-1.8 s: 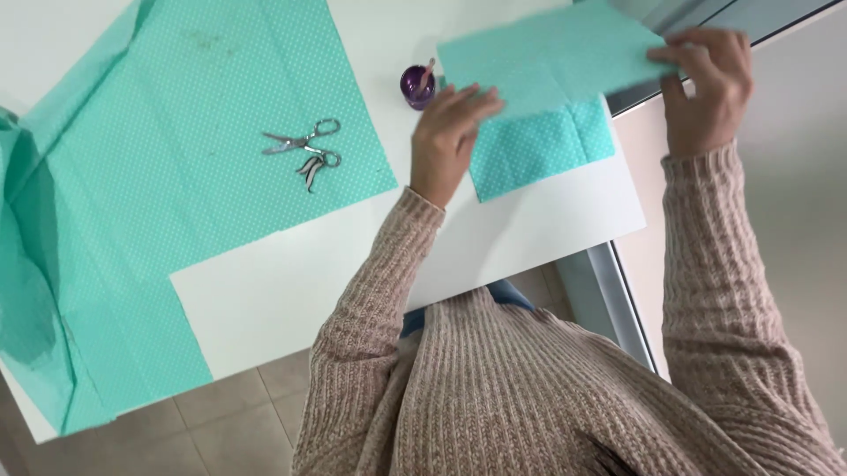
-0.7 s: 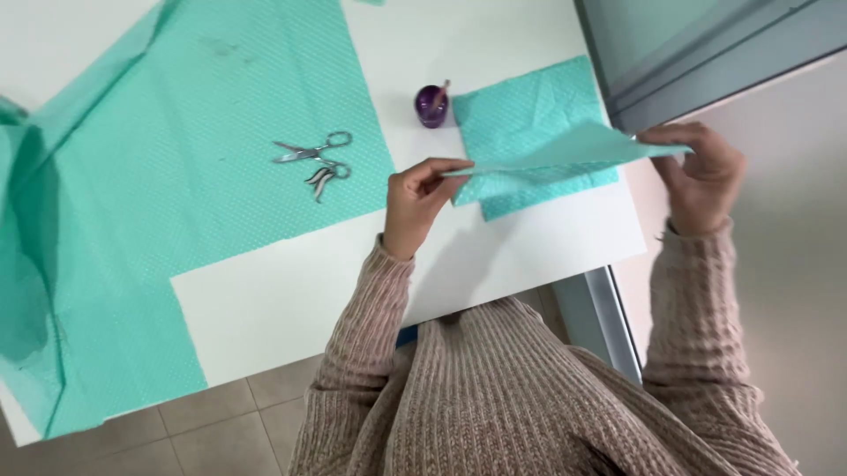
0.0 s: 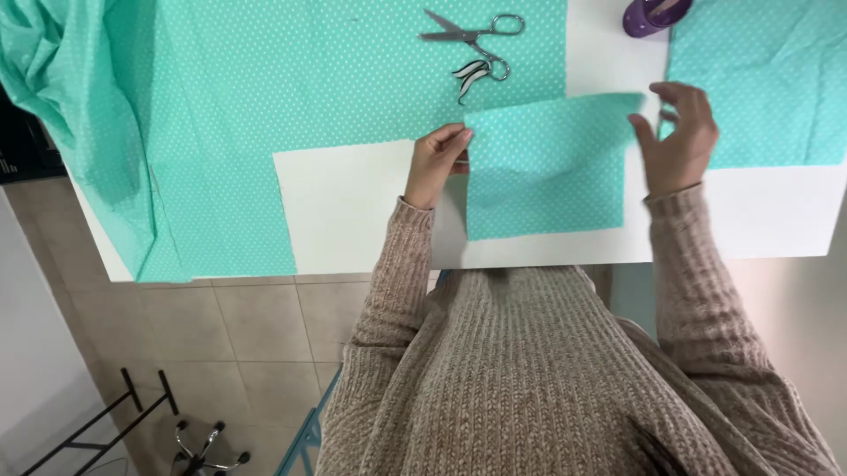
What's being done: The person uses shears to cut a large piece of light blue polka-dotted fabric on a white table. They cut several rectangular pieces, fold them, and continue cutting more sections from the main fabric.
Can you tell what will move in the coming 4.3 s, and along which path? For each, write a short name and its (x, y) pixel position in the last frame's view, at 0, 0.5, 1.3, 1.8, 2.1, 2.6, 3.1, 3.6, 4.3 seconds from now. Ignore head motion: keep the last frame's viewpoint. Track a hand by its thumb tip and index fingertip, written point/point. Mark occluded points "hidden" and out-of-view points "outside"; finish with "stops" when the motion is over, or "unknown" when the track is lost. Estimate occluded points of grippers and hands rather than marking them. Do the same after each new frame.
turquoise polka-dot fabric square: (547, 167) (353, 88) (278, 45) (229, 59) (277, 25) (558, 24) outside outside outside
turquoise polka-dot fabric square: (547, 167) (520, 147) (471, 148) (407, 134) (405, 121) (405, 121) (405, 121) (405, 121) (428, 134)
left hand: (470, 137)/(473, 129) (455, 161)/(459, 143) (433, 160)/(426, 135) (385, 140)/(378, 85) (443, 140)/(456, 133) (510, 102)/(534, 90) (539, 6)/outside (538, 32)/(532, 5) (376, 108)/(339, 105)
right hand: (633, 113)/(656, 88) (463, 159)/(470, 146) (438, 153)/(447, 147) (450, 138)/(472, 112) (489, 138)/(521, 110) (609, 165)/(619, 103) (683, 12)/outside (690, 19)/(707, 9) (566, 87)/(585, 36)

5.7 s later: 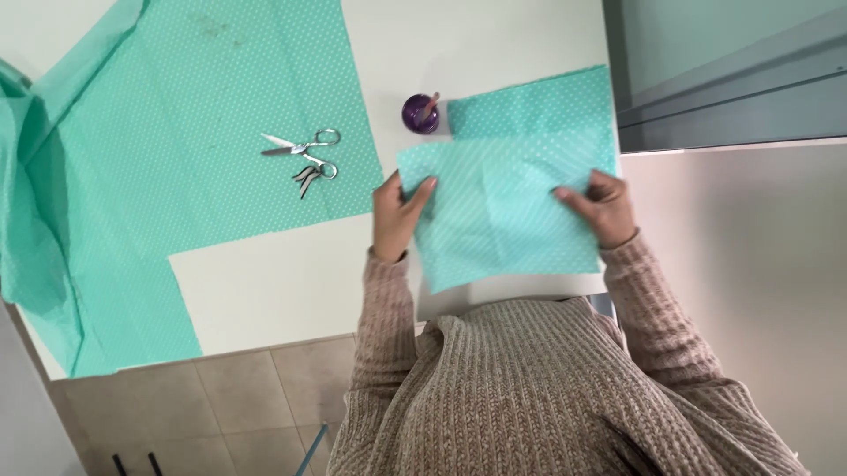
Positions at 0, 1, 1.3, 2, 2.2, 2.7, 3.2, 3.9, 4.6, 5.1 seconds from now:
turquoise polka-dot fabric square: (503, 212) (552, 153) (554, 154) (557, 141) (560, 150) stops
turquoise polka-dot fabric square: (130, 315) (130, 315) (130, 315) (130, 315) (130, 315) (130, 315) (130, 315) (135, 363) (287, 287) (360, 252)
metal shears with ribbon: (300, 149) (300, 149) (300, 149) (300, 149) (300, 149) (300, 149) (300, 149) (391, 137) (378, 203) (446, 233)
left hand: (435, 180)/(428, 187) (490, 154)/(473, 128) (493, 161)/(473, 126) (499, 197)/(472, 154) (497, 201)/(470, 156) (451, 218)/(413, 187) (257, 338)/(229, 337) (229, 334)/(199, 328) (323, 270)/(318, 266) (288, 293)/(274, 288)
right hand: (561, 194)/(569, 190) (606, 127)/(623, 117) (616, 110)/(629, 105) (629, 166)/(667, 112) (626, 166)/(667, 114) (525, 151)/(538, 110) (383, 217)/(363, 198) (404, 151)/(419, 126) (398, 206)/(390, 208) (454, 232)/(452, 229)

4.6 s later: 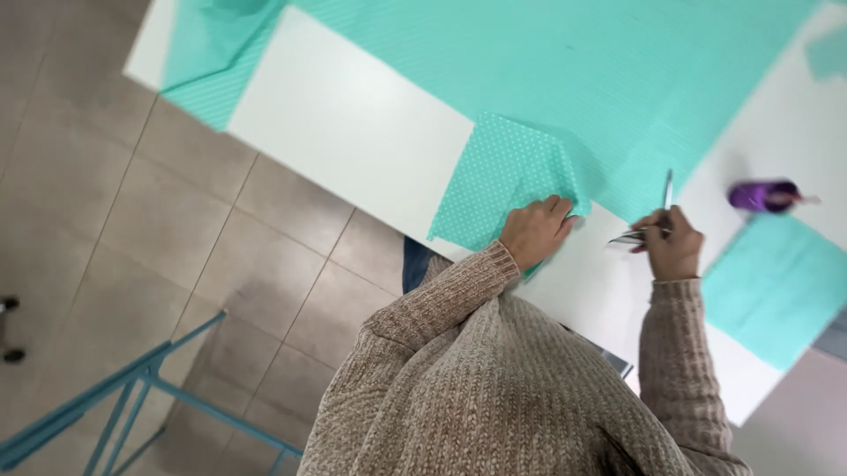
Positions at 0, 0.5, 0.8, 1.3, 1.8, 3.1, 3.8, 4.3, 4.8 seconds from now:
turquoise polka-dot fabric square: (506, 188) (568, 220) (568, 220) (563, 196) (575, 198) (504, 236) (504, 236) (504, 236) (468, 195)
metal shears with ribbon: (666, 216) (671, 284) (617, 278) (520, 267) (529, 255) (563, 293) (566, 302) (545, 245) (545, 245)
left hand: (574, 215)/(564, 205) (495, 191)/(493, 177) (479, 240)/(469, 219) (472, 223)/(461, 209) (484, 220)/(472, 209) (536, 185)/(533, 174) (664, 132)/(697, 123) (497, 158)/(510, 134) (480, 155)/(490, 136)
right hand: (649, 226)/(649, 223) (661, 284)/(663, 281) (630, 295)/(620, 266) (521, 291)/(521, 277) (519, 269)/(525, 266) (558, 312)/(570, 293) (600, 326)/(606, 314) (554, 283)/(575, 261) (524, 253)/(545, 230)

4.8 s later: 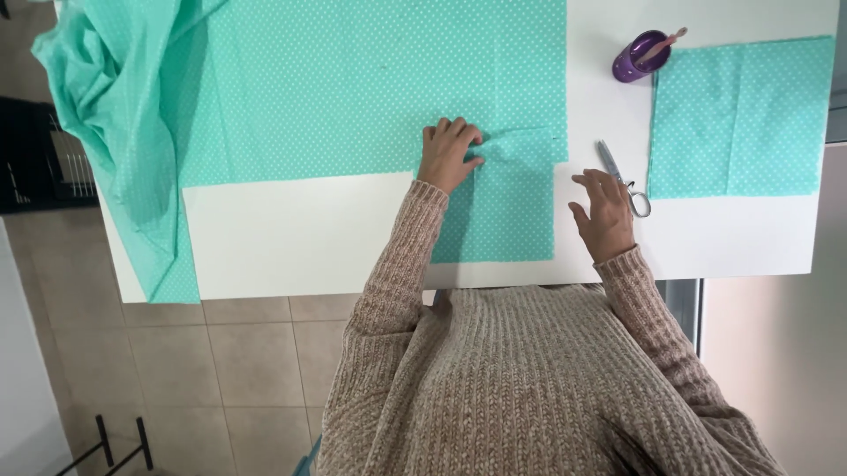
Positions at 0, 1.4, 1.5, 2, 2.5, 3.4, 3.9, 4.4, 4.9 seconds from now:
turquoise polka-dot fabric square: (495, 196) (646, 139) (682, 143) (747, 99) (747, 96) (789, 73) (744, 86) (657, 88) (613, 195)
left hand: (479, 161)/(475, 142) (600, 136)/(594, 121) (628, 132)/(628, 120) (702, 48)/(710, 40) (699, 39)/(710, 27) (751, 28)/(764, 20) (710, 36)/(685, 19) (580, 138)/(556, 109) (282, 264)/(258, 264)
right hand: (574, 205)/(576, 175) (669, 145)/(689, 150) (745, 135)/(759, 139) (820, 76)/(844, 63) (818, 79)/(831, 76) outside (831, 51)/(835, 45) (734, 84)/(759, 58) (462, 205)/(445, 188)

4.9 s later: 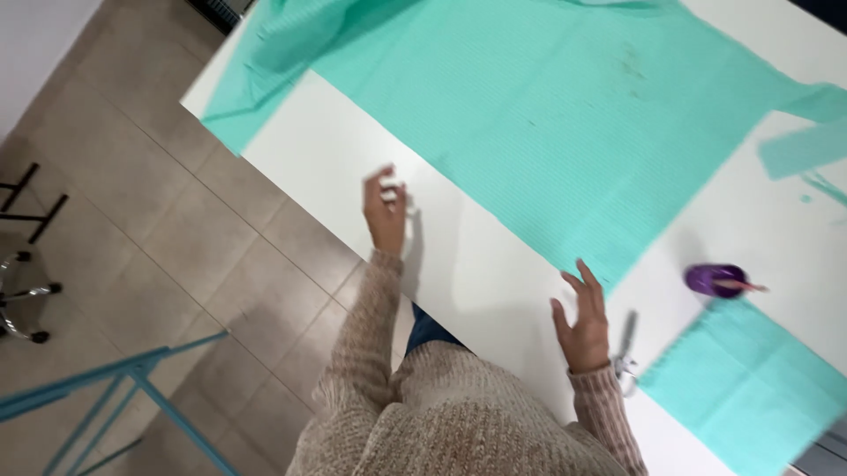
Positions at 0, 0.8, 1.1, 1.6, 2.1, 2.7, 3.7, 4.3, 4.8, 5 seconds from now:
large turquoise polka-dot fabric: (529, 112) (484, 150) (511, 168) (511, 191) (509, 183) (512, 175) (538, 179) (500, 186) (476, 186) (480, 185)
left hand: (403, 184)/(392, 165) outside (355, 28)/(367, 24) (457, 52)/(470, 30) (447, 63)/(461, 45) outside (450, 89)/(457, 49) (408, 80)/(426, 53) (301, 75)/(326, 42) (298, 84)/(329, 54)
right hand: (556, 296)/(563, 273) (529, 328)/(526, 326) (492, 277)/(525, 263) (486, 273)/(512, 256) (497, 267)/(520, 247) (495, 272)/(523, 255) (715, 215)/(761, 220) (561, 332)/(600, 326) unknown

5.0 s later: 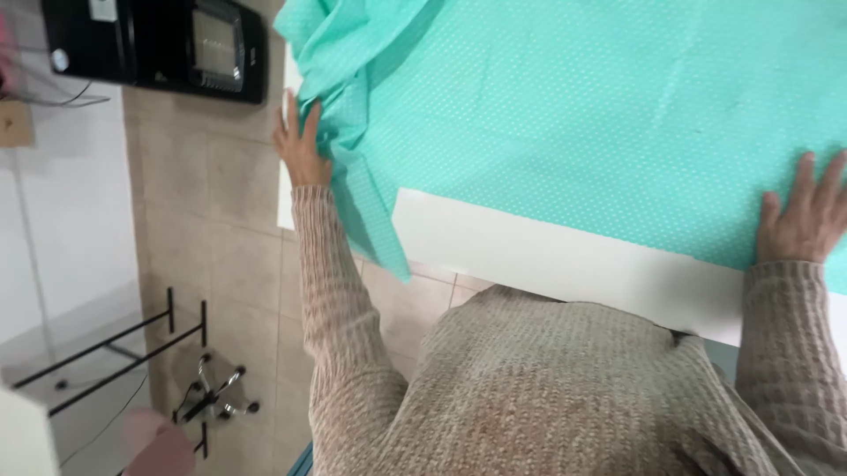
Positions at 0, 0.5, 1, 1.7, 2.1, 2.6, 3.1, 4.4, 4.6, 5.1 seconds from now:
large turquoise polka-dot fabric: (556, 99) (671, 88) (718, 54) stops
turquoise polka-dot fabric square: outside outside outside outside outside outside (769, 195) outside outside (821, 179)
purple cup with pink utensil: outside outside outside outside outside outside (834, 107) hidden hidden hidden
left hand: (319, 149)/(322, 102) (413, 155)/(401, 126) (604, 191)/(608, 152) (781, 273)/(819, 264) (829, 268)/outside outside/(839, 191) (631, 204)/(621, 172) (703, 222)/(714, 217) (773, 218)/(773, 219) (653, 168)/(643, 145)
right hand: (776, 189)/(812, 151) (777, 219)/(825, 183) (846, 230)/outside outside outside outside (813, 126)/outside (755, 273)/(770, 263) (781, 261)/(784, 247) (770, 215)/(791, 214)

